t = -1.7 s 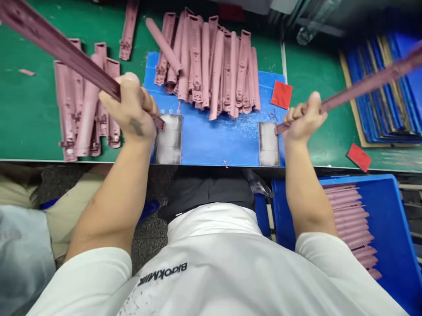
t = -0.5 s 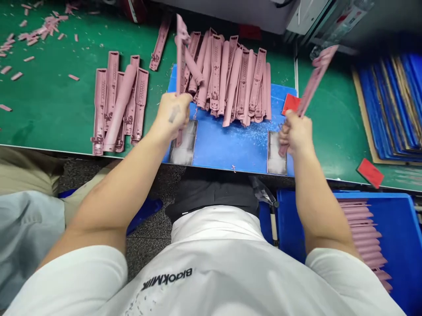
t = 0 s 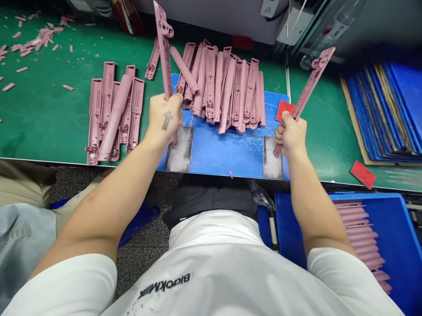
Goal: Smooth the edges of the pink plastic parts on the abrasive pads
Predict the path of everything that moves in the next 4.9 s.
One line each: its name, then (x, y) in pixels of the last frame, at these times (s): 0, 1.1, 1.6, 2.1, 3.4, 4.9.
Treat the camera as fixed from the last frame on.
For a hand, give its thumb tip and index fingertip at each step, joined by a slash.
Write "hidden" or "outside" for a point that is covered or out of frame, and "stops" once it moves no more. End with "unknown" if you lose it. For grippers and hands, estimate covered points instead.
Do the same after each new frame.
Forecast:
long pink plastic part: (166, 70) (148, 193) (154, 206) (154, 214) hidden hidden
long pink plastic part: (305, 97) (302, 186) (298, 199) (289, 197) hidden hidden
long pink plastic part: (115, 117) (115, 117) (115, 117) (115, 117) (115, 117) (41, 50)
left hand: (183, 75)/(168, 97) (181, 134)/(173, 154) (181, 150)/(181, 160) (183, 159)/(182, 164) (86, 124)/(91, 120) (29, 67)/(104, 82)
right hand: (288, 90)/(290, 113) (289, 143)/(277, 155) (286, 156)/(275, 160) (284, 161)/(273, 159) unknown

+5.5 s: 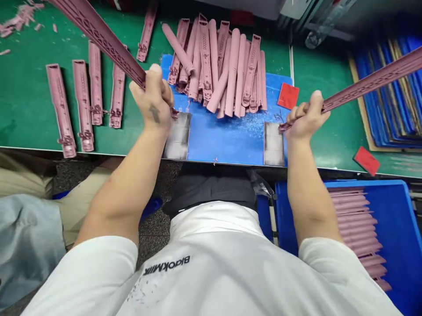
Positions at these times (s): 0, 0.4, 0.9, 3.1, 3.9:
long pink plastic part: (109, 44) (87, 66) (155, 35) (77, 218) (106, 91)
long pink plastic part: (356, 90) (354, 115) (323, 75) (337, 213) (349, 139)
left hand: (143, 70)/(147, 107) (164, 73)/(157, 106) (184, 68)/(172, 96) (166, 151)/(156, 168) (160, 103)/(156, 118)
right hand: (322, 98)/(308, 123) (314, 95)/(305, 124) (290, 93)/(295, 113) (295, 154)/(287, 163) (304, 137)/(312, 134)

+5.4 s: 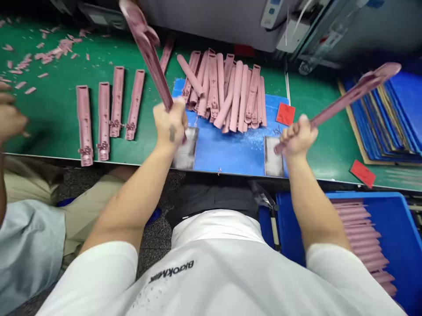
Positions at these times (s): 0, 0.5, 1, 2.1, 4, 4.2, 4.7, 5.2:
long pink plastic part: (155, 68) (178, 84) (175, 73) (139, 216) hidden hidden hidden hidden
long pink plastic part: (340, 104) (300, 103) (315, 97) (302, 205) hidden hidden hidden hidden
long pink plastic part: (135, 104) (135, 104) (135, 104) (135, 104) (116, 96) (74, 39) (137, 81) (208, 118)
long pink plastic part: (117, 101) (117, 101) (117, 101) (117, 101) (150, 100) (224, 49) (340, 142) (327, 120)
left hand: (180, 95)/(171, 121) (191, 89)/(177, 103) (185, 83)/(176, 109) (179, 159)/(177, 171) (120, 109)/(119, 106) (96, 93)/(109, 97) (176, 134)/(170, 136) (209, 134)/(190, 147)
right hand: (305, 113)/(298, 138) (283, 99)/(288, 118) (301, 100)/(291, 125) (284, 163)/(275, 168) (157, 100)/(161, 95) (229, 114)/(234, 112) (291, 148)/(289, 162) (274, 137)/(274, 158)

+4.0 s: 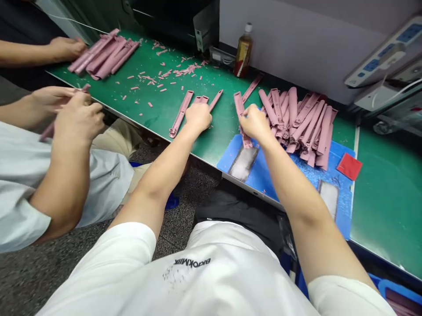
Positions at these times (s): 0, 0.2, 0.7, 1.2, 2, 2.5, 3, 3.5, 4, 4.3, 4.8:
long pink plastic part: (211, 107) (226, 76) (254, 108) (287, 147) (287, 141) (292, 132) (224, 128) (218, 133) (224, 128) (232, 123) (225, 145)
long pink plastic part: (242, 118) (356, 113) outside outside (386, 190) (419, 207) outside (420, 241) (416, 239) (418, 225) outside
left hand: (208, 115)/(208, 113) (218, 107)/(217, 109) (257, 151)/(246, 149) (281, 159)/(255, 163) (287, 159)/(256, 169) (281, 155)/(253, 167) (243, 137)/(226, 149) (247, 142)/(227, 151) (243, 143)/(230, 153) (244, 147)/(227, 161) (259, 163)/(255, 149)
right hand: (238, 118)/(241, 115) (314, 152)/(314, 150) (367, 205)/(353, 218) (347, 187)/(333, 206) (346, 190)/(333, 208) unknown

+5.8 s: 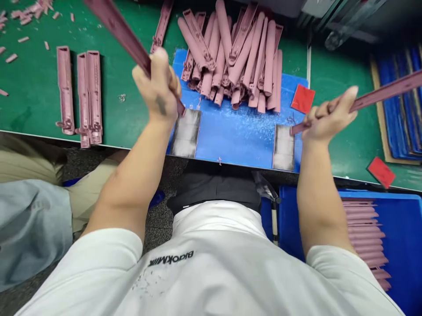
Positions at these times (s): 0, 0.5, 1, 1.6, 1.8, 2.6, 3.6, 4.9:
long pink plastic part: (135, 48) (113, 67) (163, 50) (169, 26) (99, 79) hidden (143, 119) hidden
long pink plastic part: (363, 102) (383, 121) (334, 78) (344, 60) (383, 152) (329, 186) (357, 142) hidden
long pink plastic part: (83, 98) (83, 98) (83, 98) (83, 98) (83, 98) (83, 98) (83, 98) (70, 98)
left hand: (150, 65)/(154, 93) (168, 76)/(159, 104) (179, 72)/(173, 82) (183, 51)/(174, 72) (179, 76)/(165, 110) unknown
right hand: (359, 95)/(330, 126) (350, 98)/(324, 127) (303, 83)/(306, 108) (317, 71)/(309, 102) (331, 104)/(314, 135) (312, 135)/(295, 149) (310, 116)/(296, 132) unknown

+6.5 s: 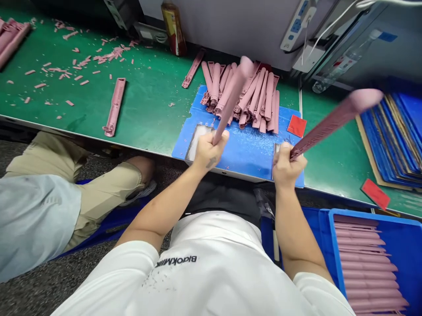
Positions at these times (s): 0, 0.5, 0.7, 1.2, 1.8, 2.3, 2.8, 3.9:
long pink plastic part: (229, 104) (164, 95) (161, 99) (150, 109) (176, 118) (142, 120) (145, 99) (195, 88)
long pink plastic part: (326, 126) (359, 141) (347, 155) (353, 162) (342, 149) (350, 162) (352, 148) (324, 105)
left hand: (230, 131)/(208, 148) (195, 124)/(180, 141) (189, 118)/(178, 137) (189, 119)/(178, 139) (191, 147)/(185, 158) (199, 139)/(192, 132) (196, 98)/(183, 121) (203, 105)/(200, 107)
right hand: (282, 142)/(283, 163) (321, 146)/(310, 167) (324, 147)/(314, 169) (329, 149)/(317, 169) (300, 162)/(305, 179) (327, 165)/(327, 156) (341, 130)/(319, 150) (305, 115)/(300, 131)

